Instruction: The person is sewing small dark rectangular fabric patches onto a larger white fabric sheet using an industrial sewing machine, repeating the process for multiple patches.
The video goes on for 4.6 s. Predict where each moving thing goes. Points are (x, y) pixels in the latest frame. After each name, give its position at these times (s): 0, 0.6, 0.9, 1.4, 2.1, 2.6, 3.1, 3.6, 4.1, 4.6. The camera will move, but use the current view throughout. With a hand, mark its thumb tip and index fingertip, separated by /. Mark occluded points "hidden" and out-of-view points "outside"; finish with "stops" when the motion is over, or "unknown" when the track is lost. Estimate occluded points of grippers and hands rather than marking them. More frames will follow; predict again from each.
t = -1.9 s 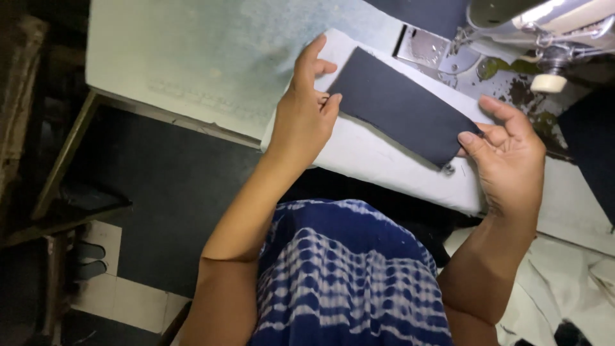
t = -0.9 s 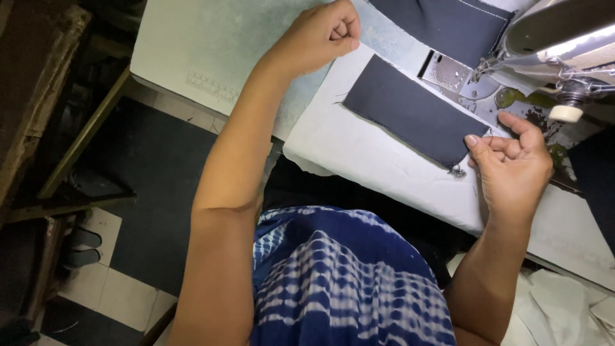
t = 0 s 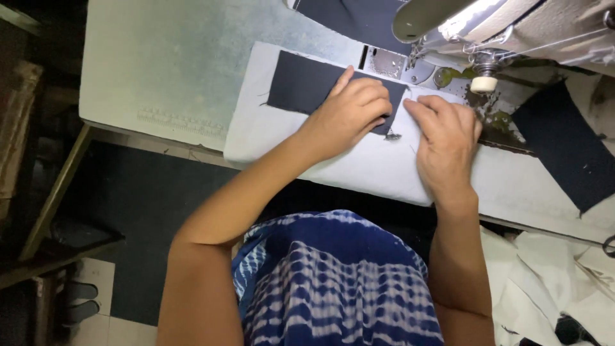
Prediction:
dark rectangular fabric patch: (327, 88) (327, 75) (337, 60) (345, 31) (380, 119) (373, 117) (369, 114) (380, 84) (386, 57) (399, 47)
white fabric sheet: (360, 165) (356, 155) (359, 147) (374, 123) (466, 145) (461, 138) (455, 135) (451, 114) (451, 95) (446, 77)
left hand: (385, 121)/(389, 111) (386, 105)/(392, 99) (391, 88)/(394, 83) (390, 49)/(412, 27) (388, 80)/(375, 60) (377, 75)/(374, 72) (376, 117)/(397, 95) (378, 124)/(396, 98) (375, 79)/(401, 88) (375, 45)/(400, 54)
right hand: (425, 115)/(406, 106) (424, 104)/(402, 84) (436, 94)/(418, 77) (405, 165)/(395, 149) (577, 150)/(596, 136) (469, 178)/(464, 159) (473, 172)/(472, 153) (491, 132)/(490, 115) (521, 79)/(518, 67) (530, 65)/(527, 76)

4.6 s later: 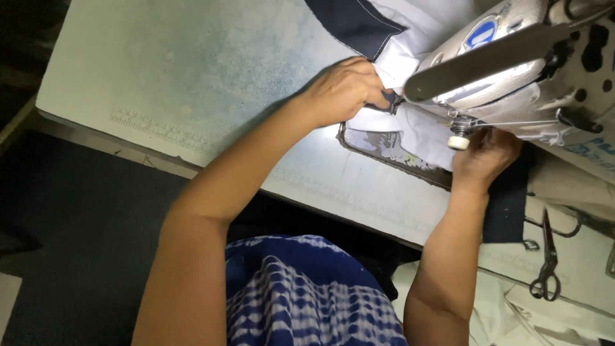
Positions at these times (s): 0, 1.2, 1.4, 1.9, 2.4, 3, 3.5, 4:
dark rectangular fabric patch: (386, 97) (385, 94) (381, 97) (364, 131) (376, 109) (379, 100) (354, 109) (346, 115)
white fabric sheet: (423, 130) (419, 128) (418, 126) (403, 55) (431, 32) (396, 28) (394, 40) (364, 48)
white fabric sheet with stitched dark patch: (354, 24) (344, 11) (318, 16) (254, 79) (265, 59) (298, 40) (224, 71) (187, 78)
left hand: (366, 91)/(387, 103) (404, 71)/(405, 83) (378, 74)/(383, 78) (370, 121)/(357, 116) (379, 76)/(394, 81) (403, 81)/(409, 78) (345, 71)/(349, 61) (359, 114)/(364, 112)
right hand: (488, 131)/(485, 140) (474, 117)/(490, 110) (471, 117)/(490, 104) (473, 121)/(493, 101) (436, 114)/(452, 97) (421, 114)/(423, 107) (460, 122)/(479, 111) (423, 146)/(409, 125)

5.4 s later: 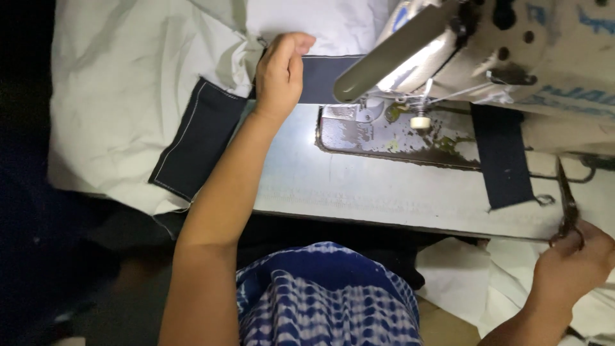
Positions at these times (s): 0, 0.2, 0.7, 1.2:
dark rectangular fabric patch: (319, 80) (313, 78) (303, 89) (315, 146)
white fabric sheet: (312, 24) (311, 19) (251, 34) (213, 109)
dark metal scissors: (569, 209) (568, 212) (468, 213) (364, 143)
left hand: (291, 53)/(311, 44) (319, 72)/(343, 63) (314, 96)/(309, 66) (293, 148)/(294, 121)
right hand: (580, 235)/(579, 222) (559, 244)/(562, 242) (469, 241)/(457, 249) (380, 151)/(367, 175)

